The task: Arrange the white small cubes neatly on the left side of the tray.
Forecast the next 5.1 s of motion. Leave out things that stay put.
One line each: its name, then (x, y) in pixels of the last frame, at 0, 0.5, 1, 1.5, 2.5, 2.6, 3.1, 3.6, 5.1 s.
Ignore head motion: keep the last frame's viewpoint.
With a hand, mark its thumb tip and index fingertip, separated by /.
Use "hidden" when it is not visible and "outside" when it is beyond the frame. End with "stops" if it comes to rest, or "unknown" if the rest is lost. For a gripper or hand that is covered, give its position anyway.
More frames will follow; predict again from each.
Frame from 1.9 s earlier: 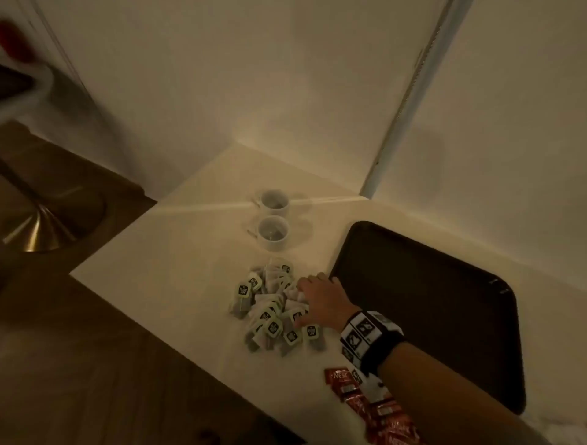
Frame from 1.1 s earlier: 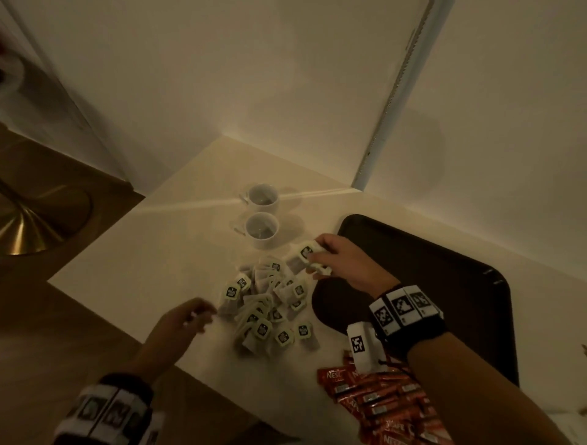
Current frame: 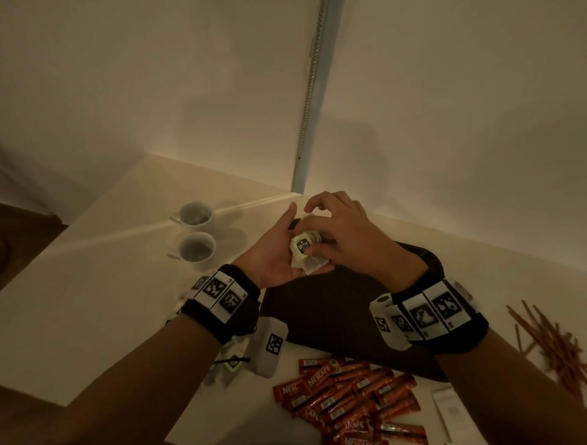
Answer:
white tea bag with green tag: (307, 251) (314, 243) (321, 202) (327, 194) (298, 243) (300, 237) (300, 223) hidden hidden
white tea bag with green tag: hidden hidden (304, 217) (310, 211) (251, 206) (248, 204) (252, 205) (277, 196) (310, 161)
white tea bag with green tag: hidden hidden hidden hidden (241, 195) (237, 192) (242, 197) hidden (277, 187)
left hand: (296, 204)/(331, 228) (301, 208)/(332, 225) (327, 221)/(328, 211) (327, 212)/(329, 206) (232, 182)/(261, 203) (225, 179)/(258, 201) (225, 187)/(261, 209) (255, 180)/(289, 196) (304, 190)/(304, 182)
right hand: (304, 248)/(295, 230) (313, 232)/(314, 224) (314, 191)/(316, 184) (324, 189)/(329, 189) (304, 236)/(302, 234) (304, 232)/(305, 230) (307, 216)/(308, 217) (267, 209)/(266, 194) (303, 159)/(307, 157)

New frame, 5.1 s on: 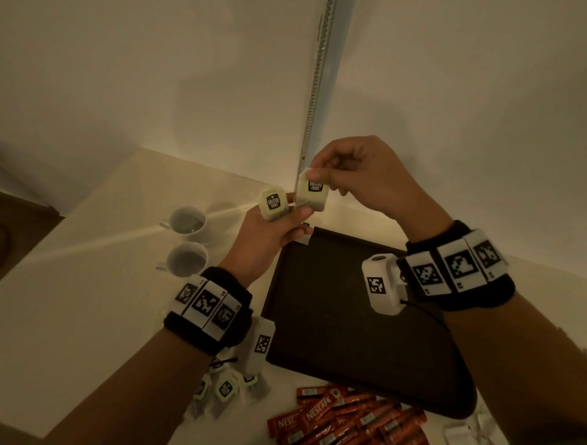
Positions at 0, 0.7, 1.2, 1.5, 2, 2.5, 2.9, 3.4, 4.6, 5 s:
white tea bag with green tag: (312, 190) (320, 241) (318, 236) stops
white tea bag with green tag: (273, 204) (257, 211) (259, 214) (276, 206) (295, 179) (308, 189) (315, 191) (318, 192) (334, 241) (332, 244)
left hand: (306, 209)/(306, 196) (254, 206)/(262, 201) (239, 197)/(267, 201) (277, 197)/(289, 194) (303, 178)/(313, 172) (329, 214)/(325, 176) (334, 212)/(337, 184) (330, 211)/(336, 195) (171, 407)/(184, 398) (171, 412)/(180, 405)
right hand: (305, 173)/(309, 170) (327, 233)/(328, 232) (325, 220)/(326, 217) (277, 187)/(277, 188) (287, 167)/(291, 167) (304, 173)/(306, 171) (310, 170)/(312, 168) (315, 171)/(317, 171) (342, 232)/(341, 232) (259, 300)/(258, 283)

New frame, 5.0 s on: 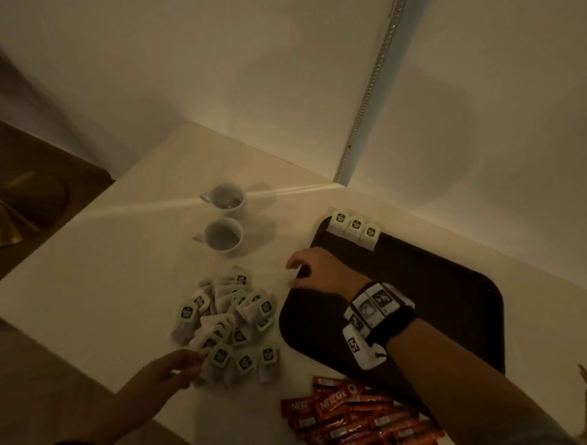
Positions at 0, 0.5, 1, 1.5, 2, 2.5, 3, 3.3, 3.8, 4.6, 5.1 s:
white tea bag with green tag: hidden hidden hidden (246, 267) (285, 230) (321, 210) (324, 185) (327, 180) (342, 183) (344, 187) (345, 224)
white tea bag with green tag: hidden hidden hidden hidden hidden (268, 221) (289, 205) (290, 199) (303, 203) (306, 207) (285, 219)
left hand: (193, 374)/(202, 369) (171, 402)/(180, 397) (164, 395)/(174, 389) (213, 252)/(240, 250) (287, 255)/(298, 250) (304, 221)/(298, 221) (325, 206)/(322, 200) (326, 201)/(325, 194) (338, 207)/(337, 200) (338, 209)/(340, 202) (288, 199)/(297, 202)
right hand: (287, 284)/(288, 268) (254, 319)/(255, 300) (241, 317)/(245, 300) (241, 278)/(230, 260) (282, 242)/(271, 215) (314, 216)/(304, 201) (317, 160)/(321, 162) (327, 170)/(339, 166) (333, 167)/(335, 166) (345, 163)/(344, 164) (355, 213)/(352, 211)

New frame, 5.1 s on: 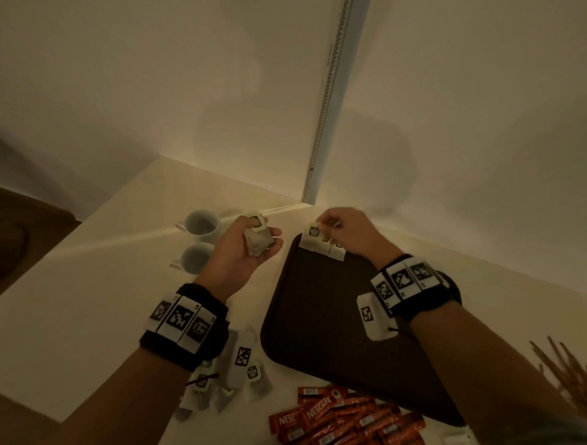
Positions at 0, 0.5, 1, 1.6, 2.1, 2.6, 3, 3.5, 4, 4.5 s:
white tea bag with green tag: (313, 237) (307, 249) stops
white tea bag with green tag: (258, 236) (247, 225) (258, 226) (287, 199) (290, 189) (290, 186) (288, 188) (295, 190) (316, 226) (323, 251)
white tea bag with green tag: hidden hidden hidden (264, 221) (264, 212) (262, 214) (266, 216) (270, 216) (268, 235) (259, 231)
left hand: (259, 218)/(267, 219) (243, 217)/(257, 214) (240, 207)/(267, 216) (287, 219)/(286, 213) (290, 209)/(291, 204) (284, 203)/(289, 201) (287, 205)/(291, 202) (292, 211)/(296, 206) (269, 203)/(283, 213) (246, 202)/(275, 218)
right hand: (320, 226)/(318, 225) (315, 240)/(315, 239) (313, 223)/(314, 223) (286, 189)/(287, 188) (286, 186)/(294, 184) (299, 177)/(303, 183) (297, 187)/(301, 187) (292, 187)/(293, 177) (325, 218)/(322, 216) (330, 247)/(332, 245)

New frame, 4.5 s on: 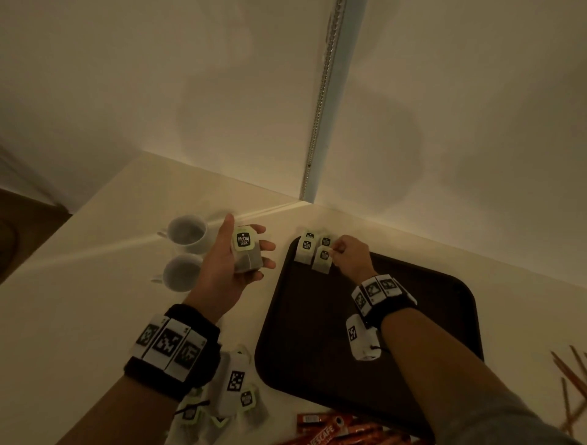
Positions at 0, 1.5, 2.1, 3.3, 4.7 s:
white tea bag with green tag: (246, 248) (276, 207) (293, 211) (339, 261) (337, 263)
white tea bag with green tag: hidden (257, 236) (262, 234) (256, 247) (288, 209)
left hand: (230, 213)/(265, 230) (292, 223)/(294, 223) (293, 225)/(298, 221) (232, 213)/(276, 239) (309, 227)/(322, 215)
right hand: (330, 252)/(332, 250) (282, 197)/(288, 195) (292, 186)/(296, 185) (345, 253)/(347, 252) (282, 193)/(290, 187)

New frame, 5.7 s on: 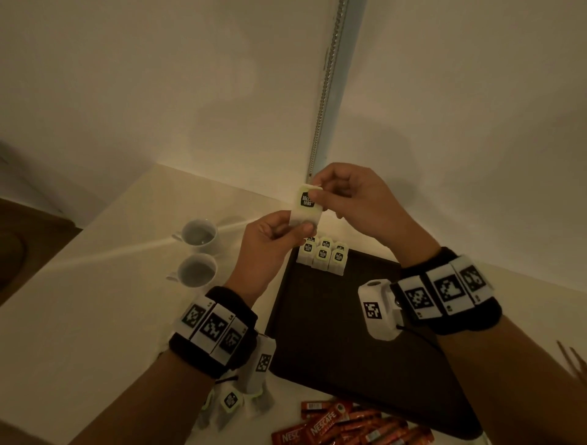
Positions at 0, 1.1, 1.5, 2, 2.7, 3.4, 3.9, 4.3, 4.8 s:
white tea bag with green tag: (306, 206) (304, 260) stops
white tea bag with green tag: hidden hidden hidden (209, 324) (263, 269) (283, 215) (283, 206) (288, 207) (291, 210)
small bunch of white tea bags: hidden hidden hidden hidden (255, 293) (258, 235) (256, 232) (256, 232) (266, 238)
left hand: (310, 227)/(311, 213) (162, 382)/(173, 377) (152, 401)/(164, 397) (136, 405)/(151, 400) (258, 244)/(294, 265) (288, 232)/(286, 228) (286, 229)/(286, 221) (285, 229)/(285, 227) (294, 237)/(292, 233)
right hand: (310, 192)/(311, 189) (312, 253)/(314, 249) (235, 316)/(237, 294) (210, 336)/(216, 321) (265, 270)/(260, 249) (273, 197)/(275, 192) (281, 206)/(292, 203) (280, 204)/(293, 203) (291, 190)/(293, 191)

